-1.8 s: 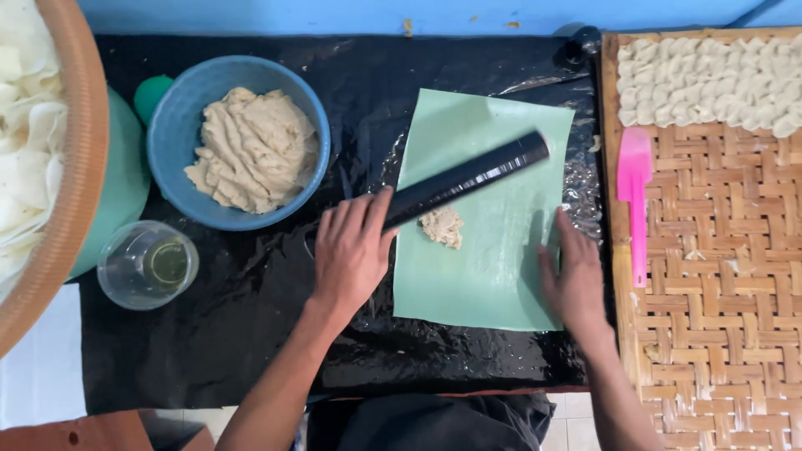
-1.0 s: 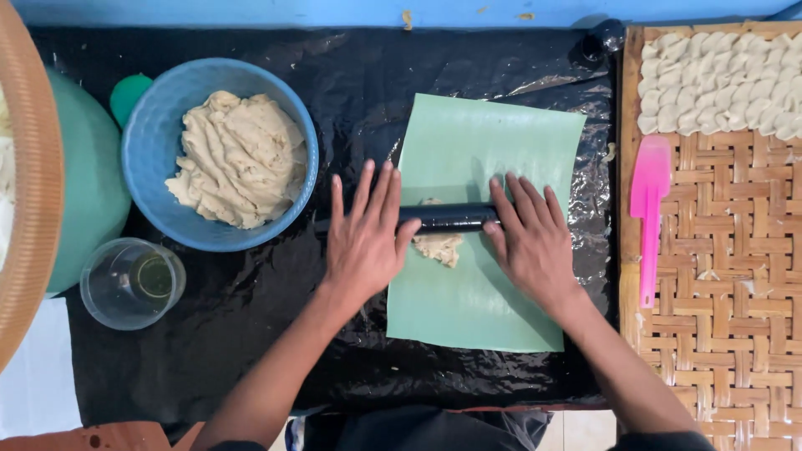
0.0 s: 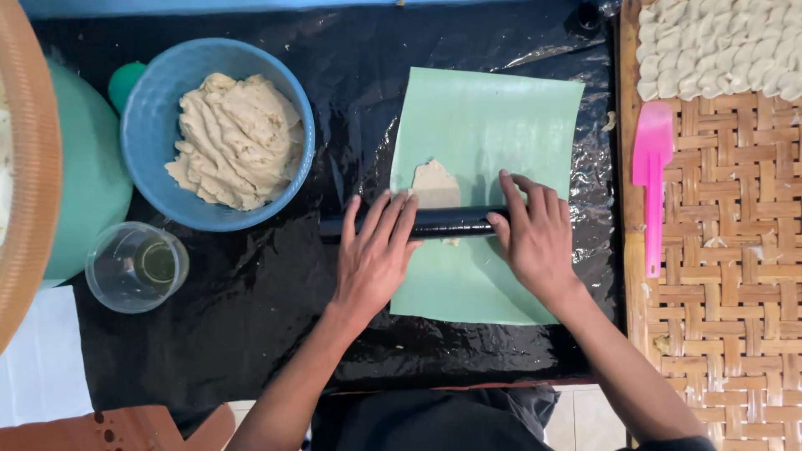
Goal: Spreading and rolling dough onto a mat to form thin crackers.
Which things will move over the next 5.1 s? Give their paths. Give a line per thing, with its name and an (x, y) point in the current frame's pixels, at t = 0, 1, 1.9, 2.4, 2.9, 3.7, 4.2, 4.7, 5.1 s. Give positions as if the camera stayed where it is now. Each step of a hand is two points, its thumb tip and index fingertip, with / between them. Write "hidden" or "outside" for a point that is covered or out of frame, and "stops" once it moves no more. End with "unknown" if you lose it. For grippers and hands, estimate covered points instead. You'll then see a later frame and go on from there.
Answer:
black rolling pin: (439, 223) (440, 222) (449, 157) (443, 177) (448, 143) (452, 141) (448, 239) (443, 207) (442, 222)
left hand: (419, 246)/(411, 200) (411, 239)/(407, 206) (429, 94)/(393, 42) (406, 199)/(408, 163) (421, 128)/(401, 82) (419, 166)/(413, 125) (430, 261)/(421, 227) (428, 184)/(408, 134) (420, 238)/(397, 188)
right hand: (490, 215)/(506, 176) (488, 210)/(512, 169) (503, 64)/(515, 27) (473, 184)/(481, 163) (473, 129)/(489, 78) (478, 74)/(489, 91) (479, 257)/(481, 219) (471, 179)/(478, 129) (473, 221)/(497, 170)

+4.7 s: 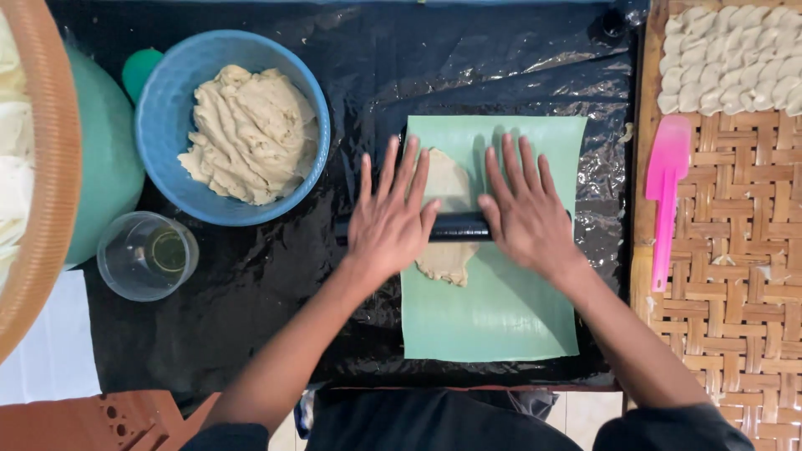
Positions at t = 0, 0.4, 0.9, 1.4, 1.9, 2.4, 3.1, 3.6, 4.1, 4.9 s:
black rolling pin: (452, 227) (450, 244) (450, 210) (451, 200) (456, 183) (467, 116) (466, 133) (456, 178) (447, 227) (459, 197)
light green mat: (490, 238) (490, 238) (490, 238) (490, 238) (490, 238) (490, 238) (500, 164) (498, 144) stops
larger portion of dough: (446, 210) (440, 214) (440, 223) (444, 222) (443, 219) (443, 200) (454, 133) (447, 102) (445, 123) (444, 125)
left hand: (438, 201)/(420, 148) (427, 258)/(406, 206) (422, 195)/(400, 144) (427, 184)/(402, 128) (436, 178)/(408, 126) (439, 47)/outside (443, 160)/(444, 116) (425, 191)/(432, 139) (401, 233)/(405, 203) (416, 232)/(410, 174)
right hand: (482, 198)/(494, 146) (482, 242)/(511, 191) (472, 203)/(490, 152) (479, 170)/(508, 120) (476, 185)/(495, 135) (500, 40)/(517, 14) (506, 28)/(502, 22) (503, 138)/(522, 94) (469, 239)/(498, 186) (487, 215)/(523, 168)

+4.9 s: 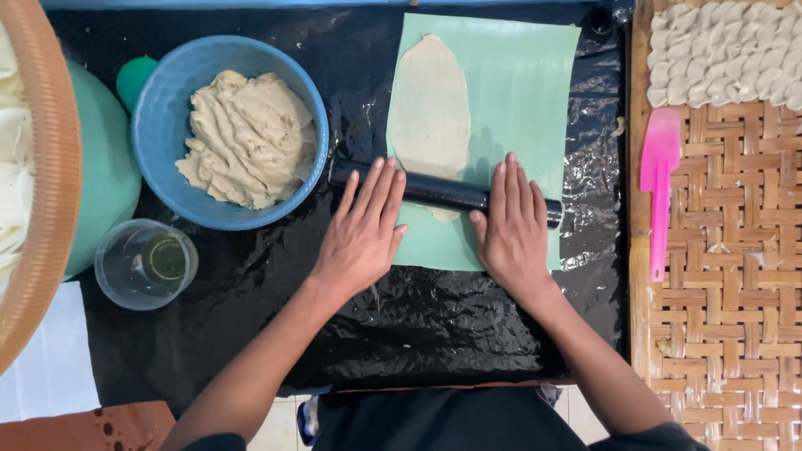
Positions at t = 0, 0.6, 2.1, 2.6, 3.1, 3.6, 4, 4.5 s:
black rolling pin: (446, 193) (449, 208) (461, 202) (465, 198) (464, 176) (464, 222) (467, 226) (463, 181)
light green mat: (477, 143) (477, 143) (477, 143) (479, 164) (475, 156) stops
larger portion of dough: (429, 125) (430, 121) (437, 128) (426, 158) (433, 147) (428, 153) (421, 161) (427, 153)
left hand: (406, 228)/(399, 171) (398, 214)/(403, 183) (388, 217)/(408, 175) (377, 206)/(403, 176) (428, 168)/(410, 117) (403, 250)/(410, 213) (411, 244)/(408, 212) (419, 175)/(388, 131)
right hand: (473, 210)/(505, 164) (490, 227)/(505, 194) (472, 262)/(507, 202) (513, 283)/(505, 262) (496, 145)/(518, 96) (498, 248)/(514, 202) (503, 244)/(507, 203) (482, 155)/(487, 108)

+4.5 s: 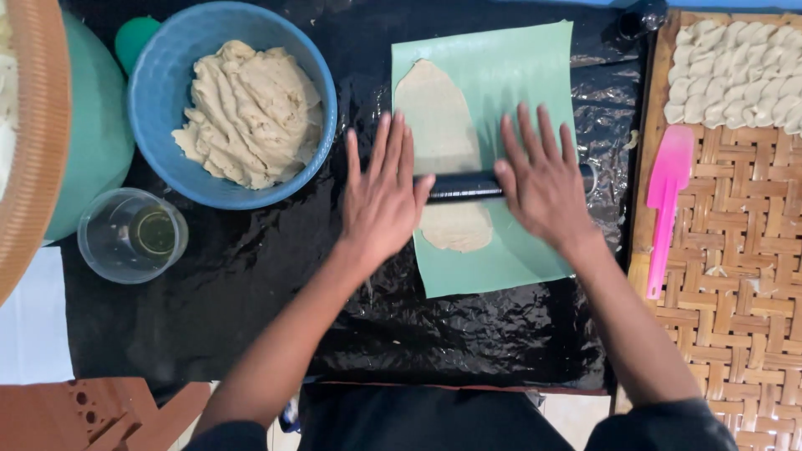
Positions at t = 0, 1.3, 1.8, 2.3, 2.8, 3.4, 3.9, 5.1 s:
black rolling pin: (476, 185) (475, 243) (475, 229) (465, 224) (459, 264) (457, 275) (463, 209) (457, 283)
left hand: (431, 175)/(403, 127) (403, 284)/(414, 244) (398, 219)/(420, 201) (430, 232)/(412, 172) (408, 311)/(407, 265) (408, 297)/(399, 268) (415, 232)/(420, 194) (400, 304)/(396, 271)
right hand: (498, 161)/(507, 113) (498, 298)/(536, 247) (531, 213)/(540, 187) (516, 213)/(543, 169) (508, 300)/(527, 262) (535, 312)/(538, 301) (504, 251)/(504, 243) (512, 319)/(515, 300)

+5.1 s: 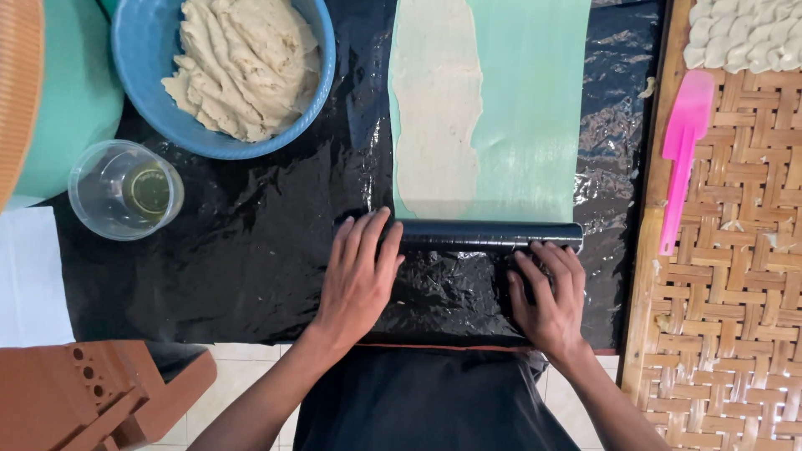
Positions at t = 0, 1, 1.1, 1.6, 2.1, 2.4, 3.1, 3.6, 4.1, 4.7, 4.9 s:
black rolling pin: (460, 236) (458, 225) (462, 236) (470, 192) (470, 163) (462, 183) (471, 116) (475, 116) (484, 70) outside (431, 39)
light green mat: (487, 100) (489, 167) (485, 189) (485, 197) (485, 197) (485, 197) (485, 197) (485, 197) (485, 197) (485, 197) (492, 203)
larger portion of dough: (436, 100) (436, 100) (436, 100) (438, 189) (434, 196) (431, 201) (433, 203) stops
left hand: (401, 256)/(396, 223) (397, 246)/(405, 216) (401, 254)/(408, 222) (435, 202)/(412, 144) (440, 138)/(407, 64) (424, 224)/(414, 173) (453, 85)/(416, 11) (433, 124)/(414, 60) (450, 37)/outside (432, 67)/(405, 28) (410, 99)/(382, 73)
right hand: (515, 273)/(520, 253) (507, 305)/(495, 287) (500, 322)/(490, 300) (481, 194)/(499, 141) (489, 116)/(516, 60) (484, 184)/(508, 134) (483, 84)/(510, 27) (472, 125)/(497, 71) (500, 8)/outside (559, 31)/(568, 15) (529, 76)/(539, 64)

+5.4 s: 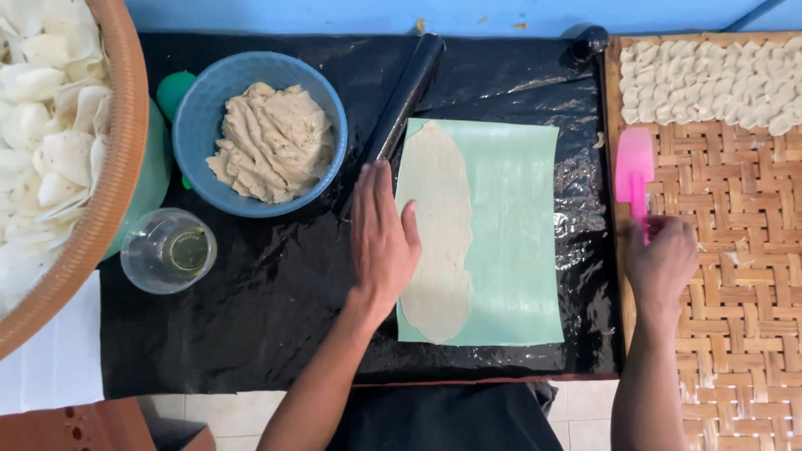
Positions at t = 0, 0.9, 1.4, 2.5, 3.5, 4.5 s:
pink spatula: (637, 195) (283, 161) (264, 144) (278, 162) (438, 168) (460, 174)
small scoop of dough: hidden hidden hidden (338, 116) (496, 123) (514, 130)
left hand: (410, 204)/(381, 164) (302, 140)/(268, 130) (285, 128)/(287, 129) (313, 138)/(296, 144) (441, 176)/(451, 140) (479, 186)/(488, 150)
right hand: (632, 220)/(652, 225) (376, 118)/(383, 103) (343, 143)/(352, 103) (343, 149)/(364, 109) (531, 127)/(540, 118) (529, 129)/(538, 121)

